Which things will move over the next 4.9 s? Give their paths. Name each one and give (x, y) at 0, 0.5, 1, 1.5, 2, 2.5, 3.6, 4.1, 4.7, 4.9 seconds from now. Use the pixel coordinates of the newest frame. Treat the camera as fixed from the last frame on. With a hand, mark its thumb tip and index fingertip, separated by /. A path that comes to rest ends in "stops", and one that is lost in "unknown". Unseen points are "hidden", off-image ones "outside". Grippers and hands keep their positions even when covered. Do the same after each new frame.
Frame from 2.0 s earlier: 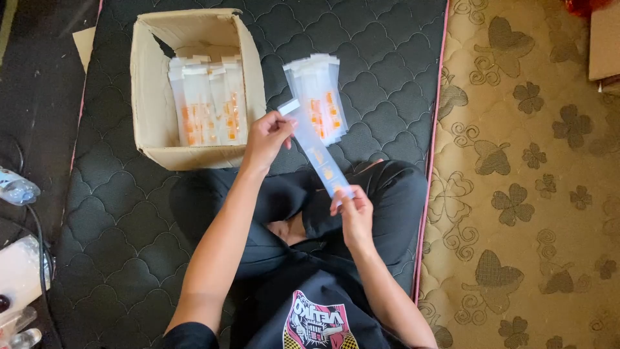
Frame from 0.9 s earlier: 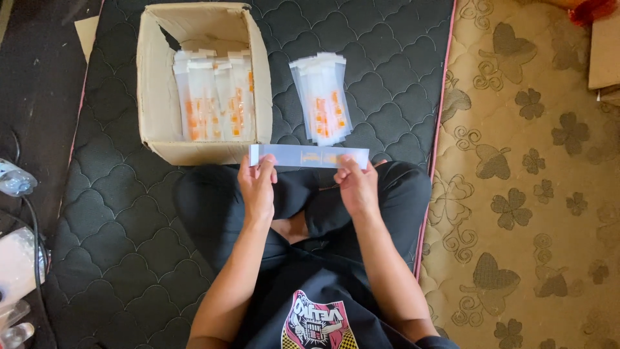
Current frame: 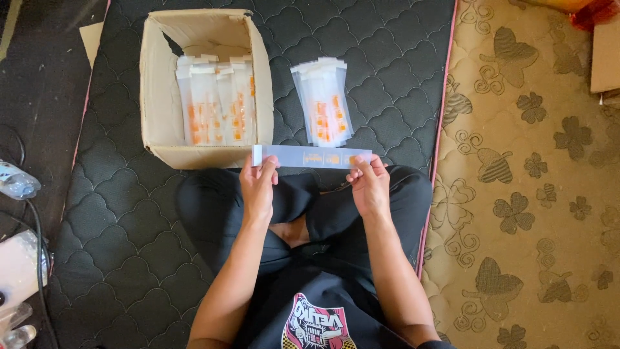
clear plastic sleeve with orange print: (312, 157) (313, 156) (334, 166) (319, 171) (315, 172) (317, 166) (311, 175) (334, 172) (318, 160) (313, 155)
left hand: (275, 155)/(271, 154) (277, 157)/(275, 157) (314, 188)/(310, 179) (316, 140)/(316, 143) (314, 124)/(315, 127) (313, 121)/(315, 125) (310, 129)/(313, 129) (319, 160)/(321, 154) (311, 114)/(310, 118) (306, 109)/(305, 112)
right hand: (358, 157)/(360, 157) (357, 154)/(362, 154) (335, 145)/(341, 139) (315, 169)/(324, 152) (311, 207)/(313, 196) (325, 203)/(313, 200) (316, 221)/(312, 224) (355, 165)/(326, 163) (331, 174)/(314, 173) (328, 190)/(313, 192)

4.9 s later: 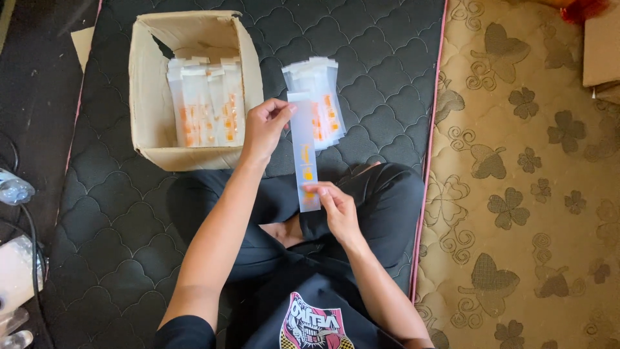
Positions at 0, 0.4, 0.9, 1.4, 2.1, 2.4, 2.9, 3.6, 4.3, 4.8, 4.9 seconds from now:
clear plastic sleeve with orange print: (304, 152) (307, 154) (306, 153) (308, 122) (312, 103) (312, 104) (302, 88) hidden hidden hidden hidden
clear plastic sleeve with orange print: hidden hidden hidden hidden hidden hidden hidden (217, 116) (205, 86) (261, 148) (267, 155)
left hand: (295, 107)/(295, 110) (298, 110)/(298, 111) (298, 109)/(298, 110) (298, 79)/(300, 80) (305, 80)/(307, 80) (311, 79)/(301, 70) (246, 44)/(245, 55) (203, 104)/(196, 95) (195, 93)/(197, 65) (244, 131)/(242, 128) (269, 147)/(268, 142)
right hand: (319, 187)/(305, 189) (310, 209)/(307, 203) (309, 209)/(307, 202) (313, 164)/(311, 165) (312, 138)/(317, 139) (314, 143)/(321, 141) (299, 118)/(302, 117) (239, 115)/(241, 101) (203, 95)/(213, 94) (258, 148)/(258, 137) (269, 157)/(268, 148)

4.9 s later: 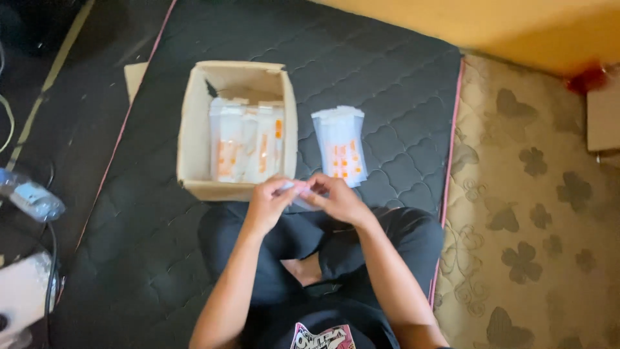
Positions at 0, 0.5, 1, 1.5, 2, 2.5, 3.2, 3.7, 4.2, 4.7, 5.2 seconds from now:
clear plastic sleeve with orange print: (301, 196) (332, 220) (324, 199) (323, 200) (322, 199) (333, 201) (340, 196) (333, 212) (333, 212) (333, 211) (334, 200)
left hand: (304, 188)/(302, 183) (319, 206)/(315, 209) (289, 189)/(288, 193) (288, 192)/(287, 196) (288, 191)/(287, 196) (297, 208)/(296, 205) (339, 184)/(337, 182) (332, 168)/(331, 167) (332, 167)/(331, 168) (333, 167)/(332, 167) (318, 164)/(319, 164)
right hand: (303, 198)/(302, 189) (322, 211)/(320, 205) (350, 205)/(351, 198) (365, 202)/(365, 198) (366, 206)/(367, 203) (374, 191)/(375, 187) (339, 193)/(352, 169) (328, 235)/(338, 211) (327, 247)/(337, 224) (327, 246)/(336, 224) (344, 235)/(351, 227)

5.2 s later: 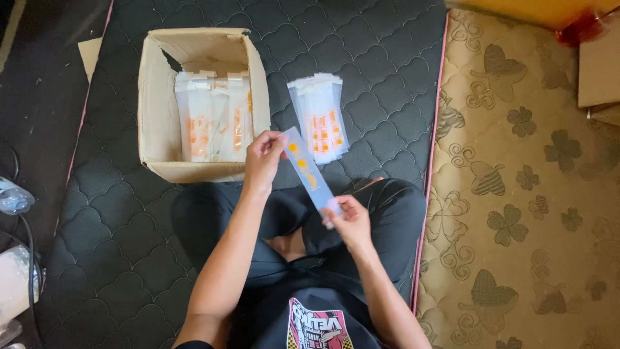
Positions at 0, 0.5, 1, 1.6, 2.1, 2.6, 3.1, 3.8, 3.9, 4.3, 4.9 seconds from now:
clear plastic sleeve with orange print: (310, 174) (338, 182) (316, 176) (317, 172) (316, 171) (321, 172) (315, 185) (303, 178) (305, 179) (310, 178) (313, 176)
left hand: (288, 137)/(290, 137) (298, 187)/(296, 187) (268, 181)/(267, 183) (266, 174)/(268, 174) (266, 173)/(268, 173) (273, 186)/(272, 185) (311, 173)/(309, 169) (303, 136)/(303, 141) (307, 137)/(306, 143) (311, 138)/(312, 142) (314, 135)/(315, 138)
right hand: (323, 210)/(331, 202) (315, 185)/(320, 184) (332, 177)/(335, 178) (352, 172)/(354, 171) (352, 171)/(355, 171) (357, 166)/(359, 162) (312, 174)/(321, 162) (307, 218)/(312, 209) (307, 224)/(311, 216) (313, 227)/(316, 219) (316, 224)/(315, 217)

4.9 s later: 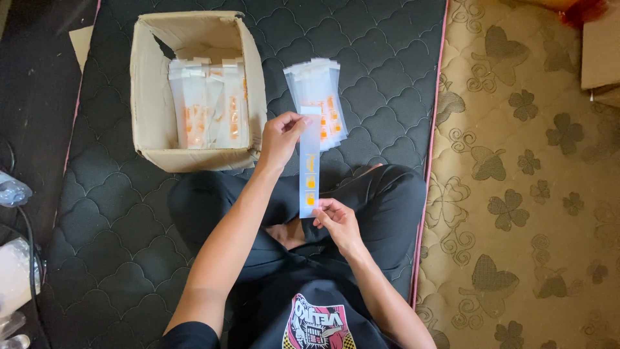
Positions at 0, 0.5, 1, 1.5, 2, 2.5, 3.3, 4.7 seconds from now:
clear plastic sleeve with orange print: (310, 162) (307, 167) (323, 167) (316, 162) (307, 164) (310, 167) (309, 167) (317, 168)
left hand: (310, 120)/(311, 124) (302, 128)/(303, 131) (307, 154)/(306, 149) (316, 133)/(317, 131) (300, 112)/(301, 112) (305, 117)/(308, 117) (304, 114)/(306, 115) (269, 166)/(268, 171)
right hand: (313, 211)/(312, 204) (316, 211)/(316, 212) (338, 159)/(328, 160) (330, 159)/(319, 154) (317, 199)/(309, 194) (319, 208)/(311, 205) (318, 209)/(311, 205) (343, 165)/(350, 170)

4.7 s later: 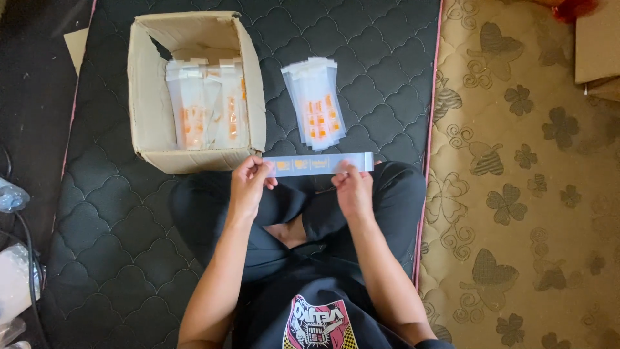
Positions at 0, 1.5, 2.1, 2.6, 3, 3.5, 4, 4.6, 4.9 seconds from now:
clear plastic sleeve with orange print: (318, 165) (334, 164) (319, 157) (312, 164) (309, 163) (310, 162) (311, 160) (328, 157) (314, 165)
left hand: (270, 164)/(270, 169) (293, 192)/(293, 193) (312, 133)/(312, 140) (307, 117)/(306, 126) (306, 116)/(306, 125) (308, 115)/(307, 123) (306, 115)/(306, 123) (290, 154)/(287, 154) (289, 167)/(285, 170)
right hand: (344, 162)/(351, 167) (359, 142)/(363, 135) (315, 154)/(330, 128) (310, 192)/(320, 168) (305, 214)/(313, 191) (306, 215)/(314, 190) (310, 210)/(312, 203) (341, 168)/(340, 167) (299, 168)/(303, 180)

